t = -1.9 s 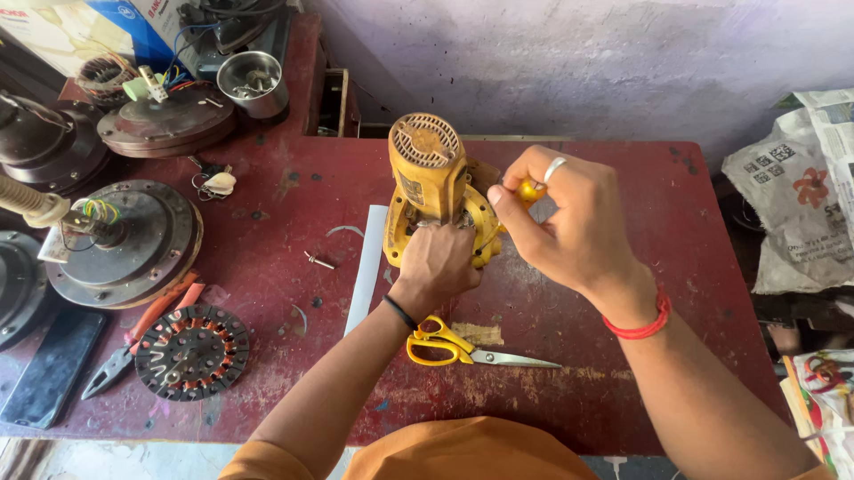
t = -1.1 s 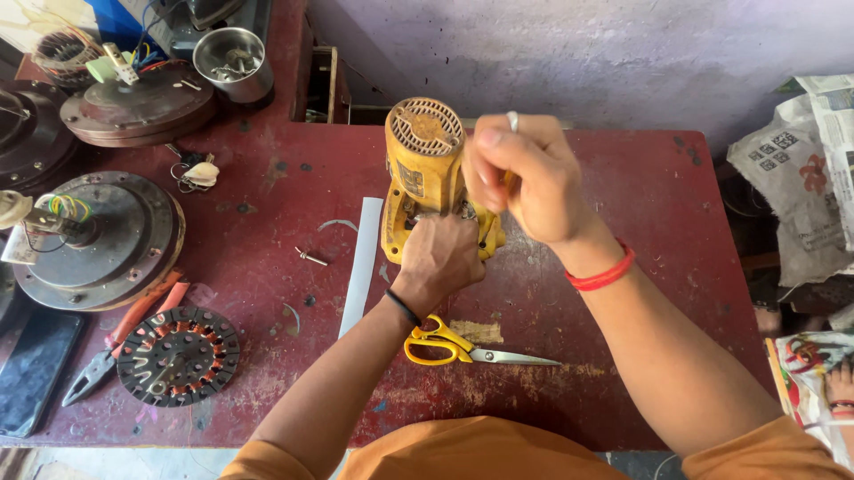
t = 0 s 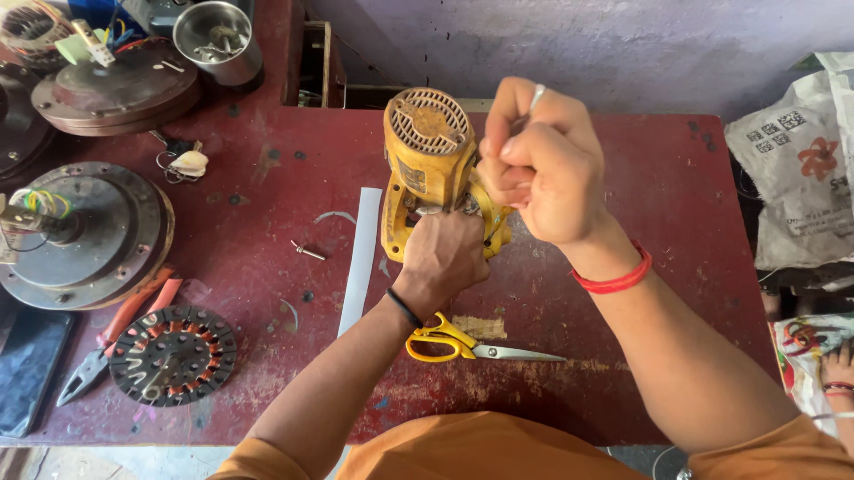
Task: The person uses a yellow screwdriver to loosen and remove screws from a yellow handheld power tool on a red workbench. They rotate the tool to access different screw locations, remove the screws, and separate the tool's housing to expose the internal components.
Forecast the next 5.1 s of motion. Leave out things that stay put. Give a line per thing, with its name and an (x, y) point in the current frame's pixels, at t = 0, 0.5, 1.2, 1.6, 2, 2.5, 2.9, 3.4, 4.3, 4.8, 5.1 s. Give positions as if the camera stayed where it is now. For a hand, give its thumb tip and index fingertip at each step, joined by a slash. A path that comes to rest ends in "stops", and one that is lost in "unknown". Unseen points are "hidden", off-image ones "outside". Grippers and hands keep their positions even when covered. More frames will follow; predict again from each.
yellow handheld power saw: (435, 176) (435, 179) (432, 188) (433, 187) (438, 193) stops
yellow screwdriver: (511, 204) (511, 216) (511, 219) (511, 221) (516, 229) (513, 234) (527, 234) hidden hidden hidden (523, 220)
left hand: (473, 249)/(463, 251) (472, 250)/(462, 249) (474, 255)/(465, 258) (472, 256)/(465, 257) (477, 271)/(462, 263) (476, 264)/(463, 261) (477, 264)/(463, 262) (479, 267)/(465, 262) (478, 268)/(469, 258) (478, 262)/(468, 254) (481, 259)/(469, 255)
right hand: (507, 143)/(502, 152) (530, 134)/(521, 140) (513, 169)/(518, 179) (509, 180)/(501, 181) (510, 161)/(494, 174) (530, 193)/(527, 210) (518, 158)/(518, 155) (502, 191)/(502, 208) (470, 182)/(467, 198) (469, 202)/(459, 208) (512, 145)/(506, 143)

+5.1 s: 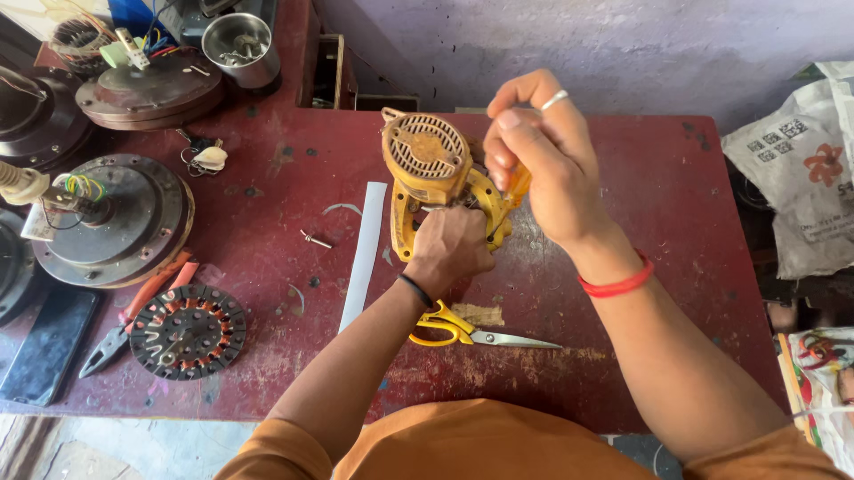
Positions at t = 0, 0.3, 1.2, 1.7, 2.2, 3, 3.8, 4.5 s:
right hand: (504, 124)/(499, 124) (533, 102)/(530, 112) (522, 216)/(549, 208) (529, 222)/(549, 223) (540, 223)/(559, 231) (520, 212)/(546, 219) (528, 229)/(532, 215) (511, 234)/(511, 228)

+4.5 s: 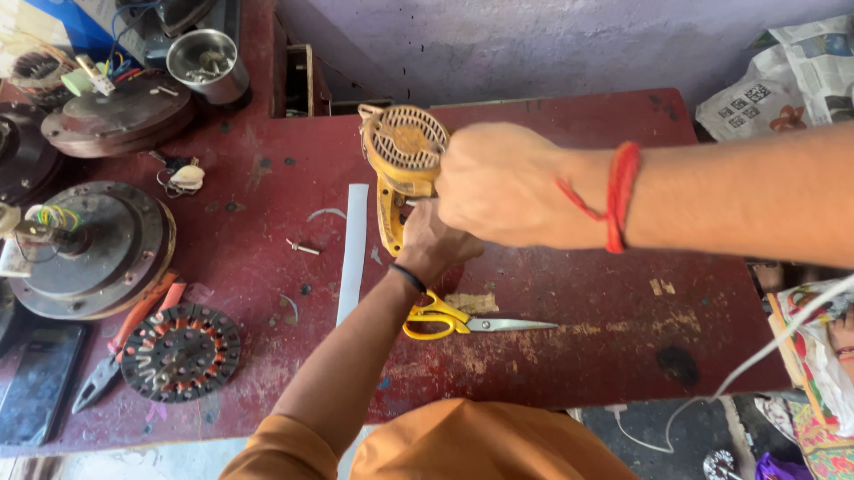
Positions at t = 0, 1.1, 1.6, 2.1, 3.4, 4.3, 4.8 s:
yellow handheld power saw: (412, 177) (432, 184) (422, 181) (433, 184) stops
left hand: (473, 231)/(465, 223) (481, 242)/(468, 231) (477, 241)/(459, 232) (480, 248)/(460, 234) (474, 239)/(460, 226) (483, 227)/(468, 220) (481, 233)/(466, 226)
right hand: (494, 207)/(494, 202) (520, 201)/(518, 186) (516, 186)/(523, 179) (517, 214)/(513, 207) (524, 191)/(530, 180) (523, 210)/(524, 197) (513, 195)/(534, 187)

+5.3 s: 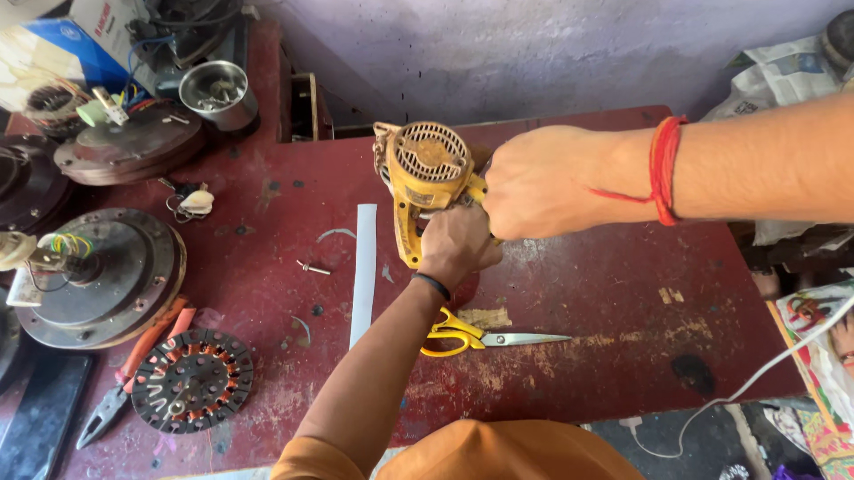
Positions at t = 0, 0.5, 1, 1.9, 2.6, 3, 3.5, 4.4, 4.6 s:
yellow screwdriver: (522, 214) (522, 214) (522, 213) hidden hidden (504, 217) (522, 217) hidden hidden
left hand: (487, 242)/(475, 236) (489, 242)/(476, 237) (497, 248)/(475, 235) (494, 248)/(478, 233) (494, 244)/(480, 230) (493, 237)/(478, 227) (508, 239)/(487, 222) (493, 241)/(474, 229) (497, 243)/(479, 229)
right hand: (533, 215)/(539, 207) (548, 205)/(540, 196) (555, 208)/(558, 195) (538, 205)/(546, 198) (546, 216)/(551, 208) (542, 202)/(537, 188) (531, 192)/(535, 185) (524, 191)/(537, 188) (538, 199)/(550, 194)

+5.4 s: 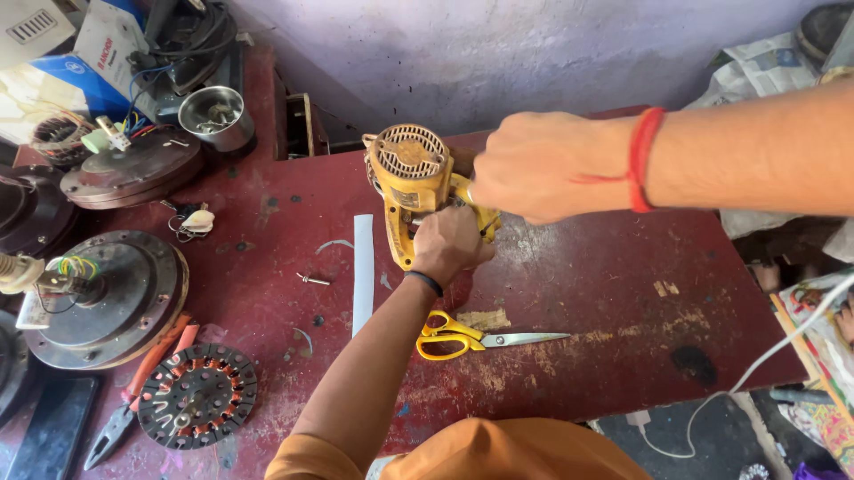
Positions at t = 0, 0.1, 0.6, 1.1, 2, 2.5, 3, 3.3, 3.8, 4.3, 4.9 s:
yellow handheld power saw: (422, 193) (426, 190) (439, 200) (425, 194) (429, 174) (434, 150) (449, 112) (452, 112) (447, 117) (432, 136) (448, 113)
yellow screwdriver: hidden hidden hidden hidden (578, 216) (569, 228) (564, 228) (565, 228) (565, 225) (564, 224) (580, 194)
left hand: (486, 244)/(469, 231) (485, 244)/(470, 235) (491, 253)/(474, 237) (487, 245)/(468, 233) (475, 240)/(462, 219) (434, 215)/(443, 207) (435, 162)/(450, 148) (442, 169)/(459, 150) (442, 185)/(454, 173) (433, 202)/(445, 192) (450, 188)/(453, 173)
right hand: (526, 199)/(524, 189) (524, 204)/(532, 193) (529, 213)/(536, 206) (522, 200)/(527, 189) (586, 228)/(598, 220) (578, 245)/(590, 240) (573, 245)/(585, 240) (573, 242)/(586, 239) (573, 241)/(586, 238) (574, 238)/(583, 228) (600, 208)/(602, 194)

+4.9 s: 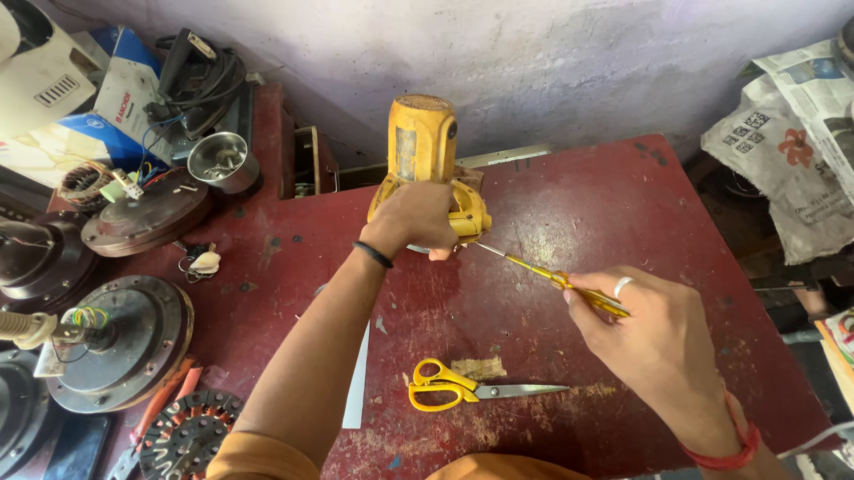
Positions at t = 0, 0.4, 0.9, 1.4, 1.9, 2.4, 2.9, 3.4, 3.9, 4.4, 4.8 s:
yellow handheld power saw: (426, 179) (427, 176) (426, 174) (425, 174) (426, 172) (428, 172) (426, 174) (425, 175) (428, 173) (426, 214) (426, 223)
yellow screwdriver: (551, 276) (547, 257) (509, 225) (534, 222) (544, 202) (550, 209) (581, 179) (573, 181) (572, 197) (596, 206) (545, 240)
left hand: (429, 255)/(434, 236) (430, 251)/(440, 230) (450, 242)/(451, 225) (466, 235)/(453, 224) (470, 236)/(459, 227) (473, 237)/(466, 228) (471, 238)/(468, 227) (469, 241)/(460, 233) (466, 242)/(458, 234) (464, 287)/(461, 261) (461, 287)/(461, 267)
right hand: (572, 293)/(573, 277) (566, 273)/(567, 260) (541, 235)/(548, 243) (554, 235)/(550, 237) (567, 212)/(560, 203) (563, 223)/(563, 210) (611, 184)/(604, 172) (608, 177)/(600, 170) (594, 202)/(589, 194) (636, 237)/(621, 205) (549, 225)/(558, 202)

